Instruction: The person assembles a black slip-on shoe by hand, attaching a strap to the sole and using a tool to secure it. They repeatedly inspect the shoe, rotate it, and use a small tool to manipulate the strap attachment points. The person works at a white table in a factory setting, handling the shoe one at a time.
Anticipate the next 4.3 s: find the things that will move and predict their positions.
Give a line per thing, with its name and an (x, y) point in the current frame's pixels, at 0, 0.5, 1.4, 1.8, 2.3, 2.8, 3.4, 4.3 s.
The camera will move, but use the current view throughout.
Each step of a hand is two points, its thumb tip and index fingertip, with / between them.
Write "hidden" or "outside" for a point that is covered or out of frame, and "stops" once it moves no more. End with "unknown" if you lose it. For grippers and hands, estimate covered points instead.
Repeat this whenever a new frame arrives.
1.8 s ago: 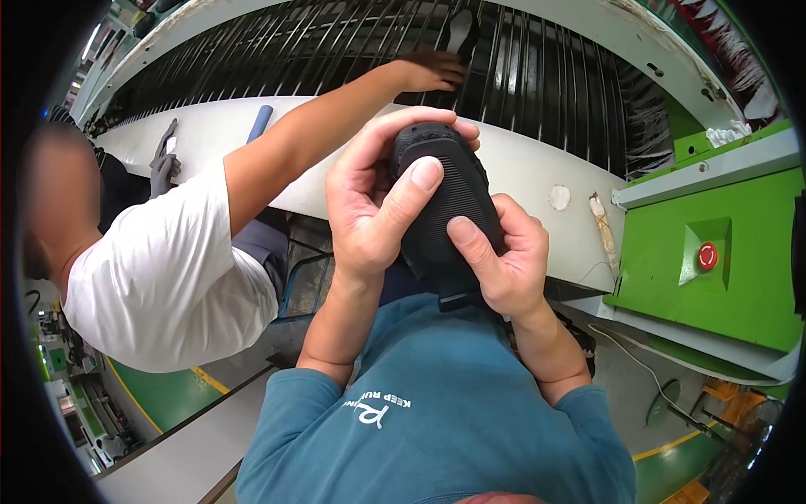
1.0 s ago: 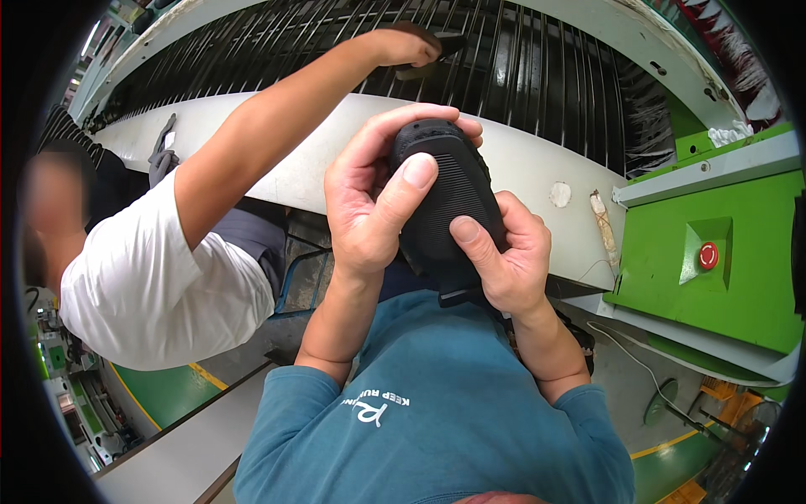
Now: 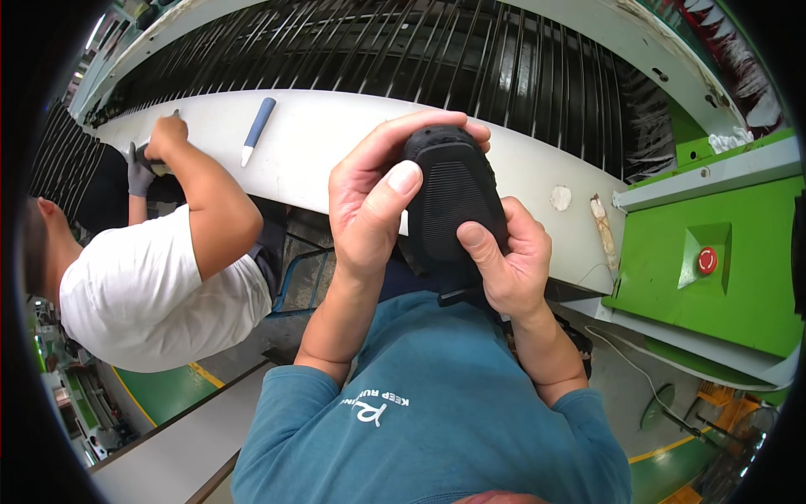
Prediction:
black perforated shoe on green last: (447, 174) (446, 175) (437, 215) (442, 215) (452, 223) (454, 223) (433, 223) (451, 164)
black rubber sole: (456, 214) (456, 218) (458, 263) (462, 263) (472, 274) (474, 267) (457, 266) (495, 155)
left hand: (411, 173)/(451, 113) (417, 166)/(451, 116) (450, 230)/(453, 162) (447, 226)/(459, 166) (454, 233)/(469, 175) (463, 237)/(470, 171) (454, 213)/(464, 179) (403, 76)/(475, 96)
right hand: (459, 228)/(462, 221) (459, 228)/(463, 224) (469, 222)/(474, 231) (465, 229)/(474, 231) (472, 235)/(482, 249) (472, 251)/(490, 253) (456, 219)/(480, 247) (478, 81)/(468, 115)

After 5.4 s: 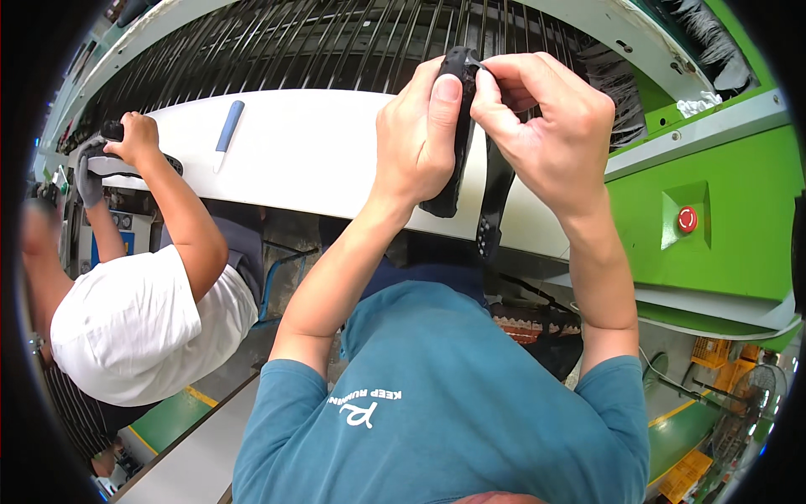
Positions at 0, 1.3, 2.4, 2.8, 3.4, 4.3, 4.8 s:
black perforated shoe on green last: (450, 139) (435, 149) (441, 145) (442, 142) (432, 136) (410, 149) (368, 198)
black rubber sole: (497, 170) (475, 156) (483, 134) (483, 135) (461, 128) (422, 152) (366, 212)
left hand: (447, 77)/(464, 66) (418, 100)/(441, 67) (435, 77)/(451, 52) (425, 78)/(445, 52) (395, 63)/(432, 48) (385, 120)/(395, 73) (284, 196)/(340, 143)
right hand: (481, 78)/(491, 74) (454, 96)/(455, 101) (467, 63)/(467, 92) (455, 62)/(467, 89) (436, 79)/(437, 73) (432, 140)/(441, 127) (382, 209)/(398, 198)

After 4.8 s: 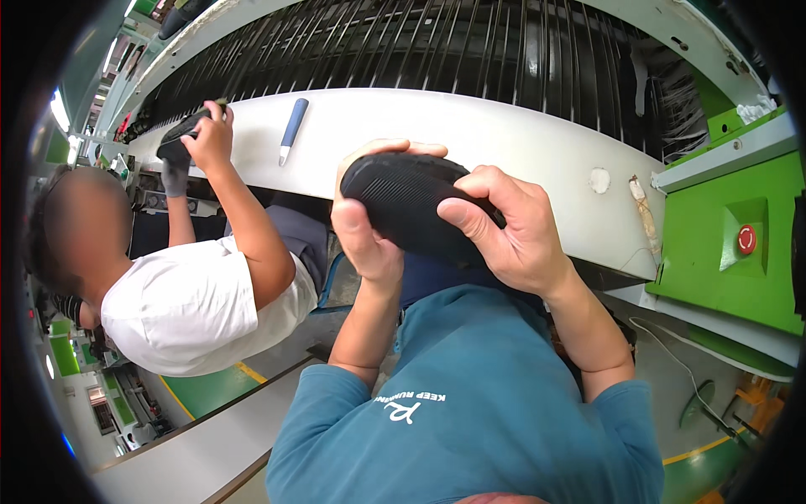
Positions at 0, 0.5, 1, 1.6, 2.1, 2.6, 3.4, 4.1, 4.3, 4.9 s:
black perforated shoe on green last: (422, 202) (417, 209) (429, 207) (440, 202) (456, 211) (503, 203) (489, 154) (463, 135) (449, 133) (437, 143)
black rubber sole: (422, 214) (420, 243) (435, 252) (446, 246) (488, 250) (523, 237) (513, 193) (536, 195) (519, 189) (469, 150)
left hand: (340, 196)/(398, 145) (390, 217)/(391, 177) (406, 223)/(401, 193) (428, 221)/(415, 187) (472, 218)/(472, 178) (513, 196)/(536, 169) (430, 204)/(418, 173) (506, 134)/(461, 76) (494, 126)/(449, 72) (350, 106)/(415, 66)
right hand: (438, 212)/(455, 201) (420, 228)/(445, 217) (436, 233)/(471, 227) (444, 225)/(483, 220) (483, 219)/(525, 217) (532, 206)/(558, 210) (534, 142)/(549, 121) (510, 183)/(544, 169) (503, 166)/(527, 168) (436, 152)/(475, 93)

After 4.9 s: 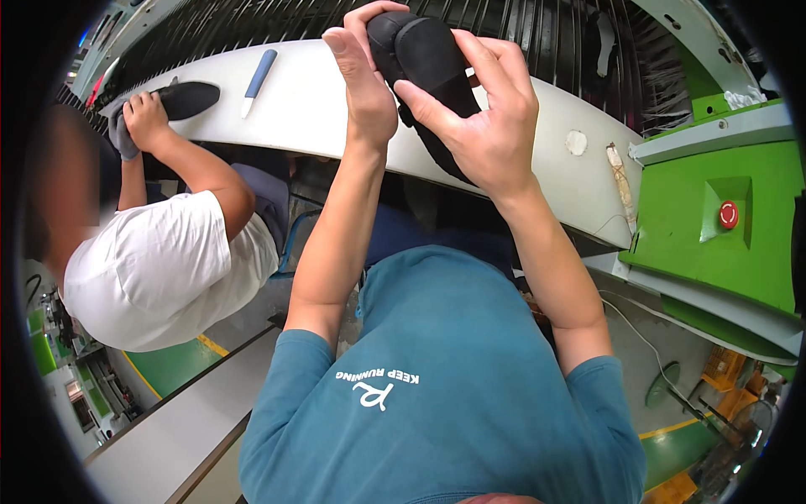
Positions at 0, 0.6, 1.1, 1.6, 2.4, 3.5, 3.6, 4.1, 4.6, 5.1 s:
black perforated shoe on green last: (409, 82) (416, 91) (424, 95) (427, 95) (412, 121) (434, 150) (435, 150) (430, 141) stops
black rubber sole: (443, 91) (443, 98) (449, 102) (452, 104) (415, 135) (425, 184) (426, 184) (429, 166) (433, 168) (439, 168)
left hand: (320, 38)/(394, 7) (325, 38)/(401, 15) (392, 37)/(400, 15) (431, 49)/(403, 18) (370, 114)/(356, 80) (380, 159)/(370, 130) (381, 158)/(370, 128) (383, 163)/(392, 150) (421, 164)/(402, 154) (420, 164)/(402, 156)
right hand: (408, 92)/(456, 34) (407, 96)/(448, 36) (414, 104)/(450, 45) (422, 110)/(451, 49) (403, 151)/(395, 92) (409, 191)/(396, 146) (409, 191)/(396, 146) (460, 163)/(470, 148) (455, 160)/(469, 149) (460, 152)/(477, 124)

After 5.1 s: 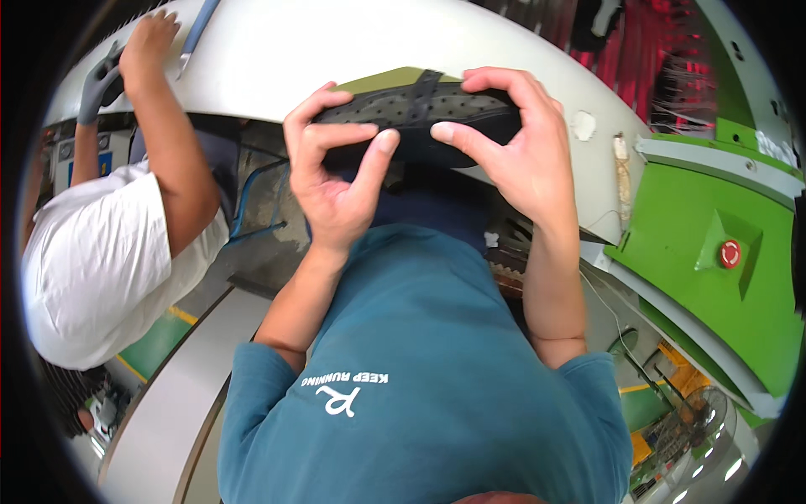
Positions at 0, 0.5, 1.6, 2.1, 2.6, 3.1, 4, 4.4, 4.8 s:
black perforated shoe on green last: (416, 107) (439, 103) (457, 118) (431, 39) (454, 52) (447, 50) (436, 34) (438, 33) (449, 43)
black rubber sole: (419, 146) (442, 140) (484, 127) (425, 36) (435, 74) (432, 73) (419, 67) (424, 62) (443, 66)
left hand: (394, 139)/(372, 130) (395, 135)/(371, 125) (512, 139)/(525, 94) (371, 4)/outside (338, 49)/(337, 32) (342, 46)/(338, 29) (408, 50)/(391, 20) (410, 46)/(390, 21) (421, 59)/(400, 26)
right hand: (449, 127)/(474, 93) (488, 119)/(493, 84) (594, 68)/(560, 77) (587, 69)/(558, 73) (516, 88)/(531, 72) (516, 83)/(532, 73) (451, 50)/(495, 7) (460, 40)/(489, 14) (479, 45)/(494, 24)

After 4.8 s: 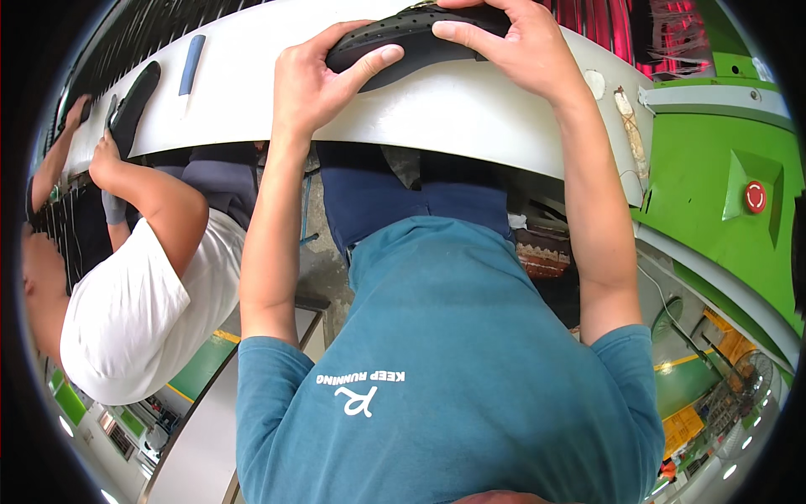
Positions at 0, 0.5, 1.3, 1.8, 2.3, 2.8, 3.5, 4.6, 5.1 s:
black perforated shoe on green last: (419, 33) (420, 39) (419, 39) (419, 41) (417, 39) (420, 42) (426, 53) (420, 44) (419, 46)
black rubber sole: (419, 57) (420, 63) (416, 68) (413, 72) (412, 71) (416, 75) (423, 83) (417, 72) (413, 74)
left hand: (397, 55)/(372, 29) (395, 58)/(377, 30) (382, 50)/(382, 31) (392, 59)/(382, 33) (389, 52)/(379, 33) (406, 60)/(381, 35) (404, 90)/(387, 38) (386, 68)/(383, 35) (378, 75)/(373, 42)
right hand: (446, 28)/(456, 4) (440, 40)/(460, 10) (426, 43)/(464, 11) (424, 52)/(465, 13) (420, 47)/(465, 13) (422, 57)/(456, 11) (434, 78)/(459, 24) (441, 53)/(452, 16) (441, 60)/(457, 25)

